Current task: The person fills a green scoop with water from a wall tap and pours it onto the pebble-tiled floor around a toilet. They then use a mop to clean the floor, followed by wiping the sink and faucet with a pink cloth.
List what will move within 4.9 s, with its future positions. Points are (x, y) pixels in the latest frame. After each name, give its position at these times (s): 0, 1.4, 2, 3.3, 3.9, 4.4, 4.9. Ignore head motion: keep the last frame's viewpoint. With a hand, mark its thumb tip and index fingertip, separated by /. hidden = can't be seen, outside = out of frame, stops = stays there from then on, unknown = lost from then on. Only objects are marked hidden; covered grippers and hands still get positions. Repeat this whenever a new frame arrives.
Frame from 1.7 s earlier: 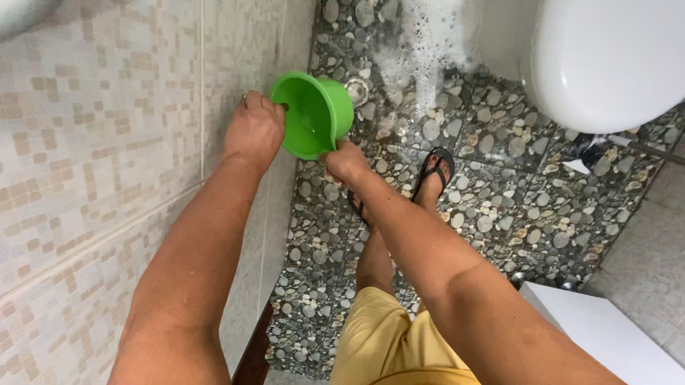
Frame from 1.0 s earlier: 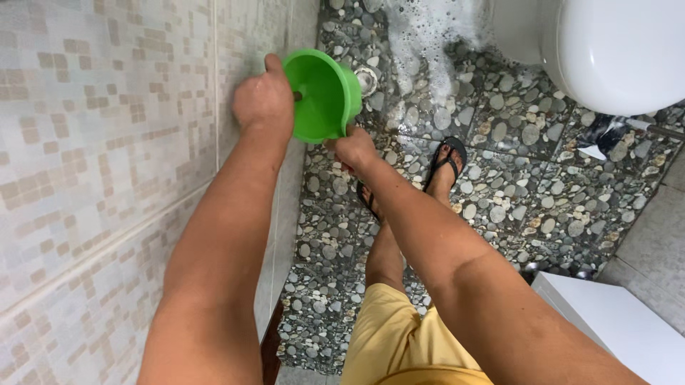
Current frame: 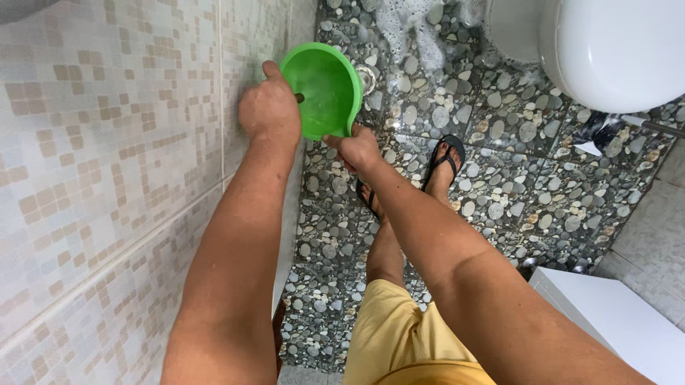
green plastic scoop: (321, 93) (320, 95) (320, 98) (320, 94) (319, 94) (334, 114) (469, 170)
left hand: (285, 91)/(266, 73) (279, 91)/(267, 85) (269, 91)/(263, 89) (279, 107)/(281, 102) (270, 87)/(268, 85) (287, 139)/(290, 116) (361, 191)/(364, 174)
right hand: (325, 137)/(333, 138) (324, 143)/(331, 141) (326, 146)/(332, 145) (323, 144)/(330, 147) (326, 145)/(334, 142) (342, 165)/(348, 157) (458, 170)/(454, 170)

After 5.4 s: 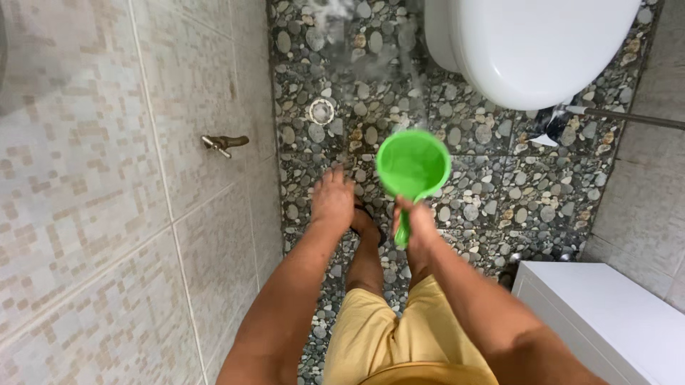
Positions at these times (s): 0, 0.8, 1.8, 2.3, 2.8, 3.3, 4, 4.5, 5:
green plastic scoop: (413, 168) (382, 95) (279, 153) (265, 143) (261, 136) (265, 135) (256, 134) stops
left hand: (347, 197)/(348, 184) (305, 200)/(305, 183) (229, 150)/(223, 143) (222, 133)/(211, 123) (227, 151)/(222, 141) (223, 136)/(207, 125) (229, 140)/(201, 133) (221, 140)/(203, 132) (221, 153)/(206, 144)
right hand: (399, 201)/(398, 201) (387, 90)/(377, 86) (284, 185)/(296, 188) (272, 177)/(283, 175) (272, 175)/(280, 173) (275, 174)/(286, 175) (267, 174)/(275, 175) stops

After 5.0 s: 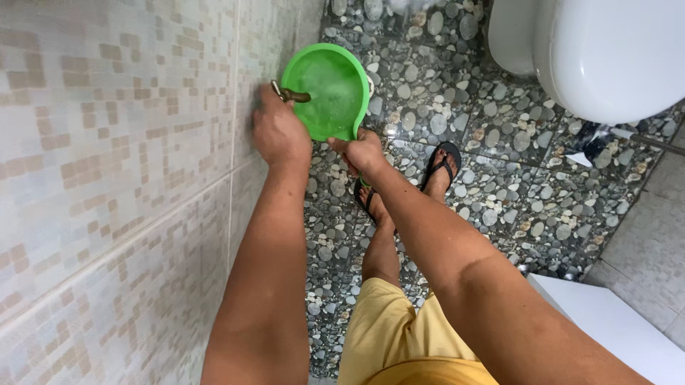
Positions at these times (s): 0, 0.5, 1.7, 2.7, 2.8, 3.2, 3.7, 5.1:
green plastic scoop: (326, 93) (329, 95) (324, 94) (458, 222) (497, 237) (678, 179) outside (674, 219)
left hand: (287, 103)/(273, 90) (278, 91)/(274, 86) (289, 95)/(286, 85) (440, 172)/(436, 174) (479, 190)/(471, 187) (562, 205)/(554, 191) (631, 210)/(622, 195) (661, 219)/(653, 201)
right hand: (330, 140)/(335, 142) (333, 142)/(338, 141) (327, 141)/(332, 142) (465, 266)/(464, 270) (498, 278)/(498, 286) (658, 193)/(655, 192) outside (649, 244)/(643, 237)

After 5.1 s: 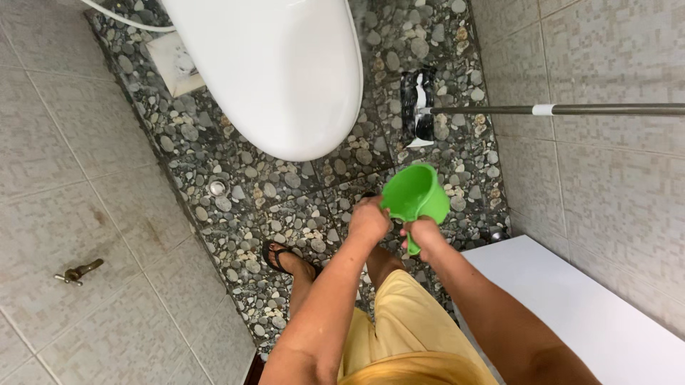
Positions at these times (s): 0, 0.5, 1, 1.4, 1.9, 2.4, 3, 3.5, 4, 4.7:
green plastic scoop: (415, 197) (332, 219) (234, 247) (254, 205) (360, 167) (319, 197) (234, 258) (200, 271) (195, 269) (256, 224)
mop with metal pole and black-and-white head: (487, 110) (487, 110) (487, 110) (487, 110) (500, 112) (408, 169) (305, 192) (250, 183) (274, 235) (381, 186)
left hand: (386, 210)/(381, 196) (309, 235)/(303, 224) (227, 270)/(242, 285) (270, 228)/(288, 228) (366, 202)/(378, 204) (332, 227)/(343, 227) (252, 282)/(265, 277) (218, 296)/(234, 291) (215, 291)/(227, 285) (273, 253)/(286, 250)
right hand: (405, 226)/(403, 222) (352, 261)/(348, 250) (249, 293)/(249, 280) (348, 219)/(345, 215) (588, 121)/(587, 110) (441, 180)/(446, 178) (336, 206)/(329, 192) (272, 193)/(275, 185) (299, 244)/(303, 237) (415, 194)/(422, 192)

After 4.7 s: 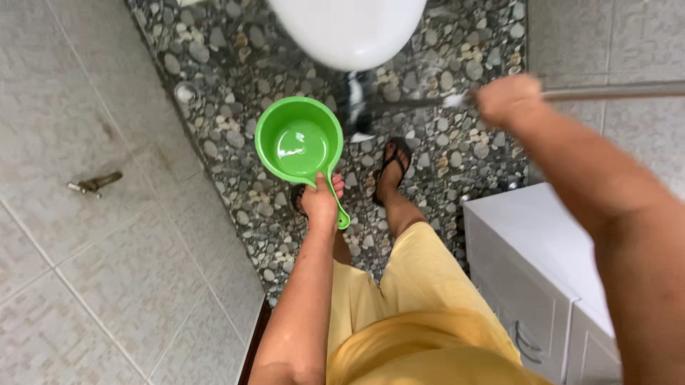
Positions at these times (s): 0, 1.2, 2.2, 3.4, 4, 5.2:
green plastic scoop: (300, 142) (423, 79) (371, 97) (144, 170) (138, 165) (133, 162)
mop with metal pole and black-and-white head: (444, 102) (598, 30) (537, 47) stops
left hand: (319, 174)/(330, 173) (429, 118)/(434, 126) (385, 140)/(395, 154) (92, 174)/(74, 167) (102, 192)/(99, 188) (92, 189)/(82, 180)
right hand: (487, 108)/(491, 108) outside (397, 188)/(384, 174) (164, 203)/(175, 193) (162, 197)/(170, 193) (159, 194)/(166, 190)

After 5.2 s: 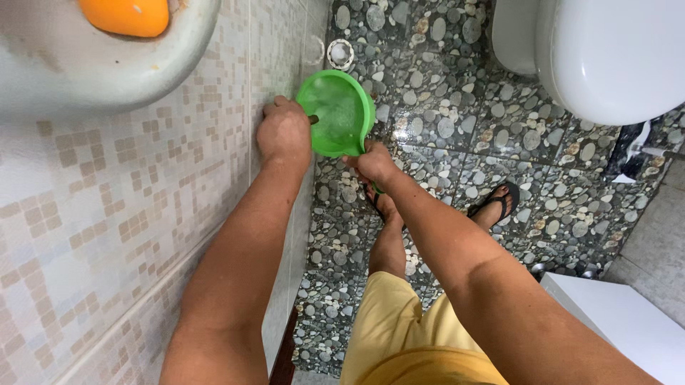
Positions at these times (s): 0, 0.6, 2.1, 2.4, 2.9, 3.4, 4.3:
green plastic scoop: (335, 114) (334, 112) (334, 119) (359, 139) outside (433, 167) (375, 124)
left hand: (289, 125)/(283, 112) (299, 125)/(300, 112) (302, 130)/(301, 124) (313, 131)/(311, 117) (327, 160)/(328, 142) (341, 170)/(343, 157) (300, 130)/(293, 118)
right hand: (345, 158)/(348, 156) (341, 158)/(345, 157) (339, 164)/(343, 163) (360, 179)/(361, 177) (395, 6)/(387, 7) (431, 187)/(425, 188) (382, 171)/(379, 159)

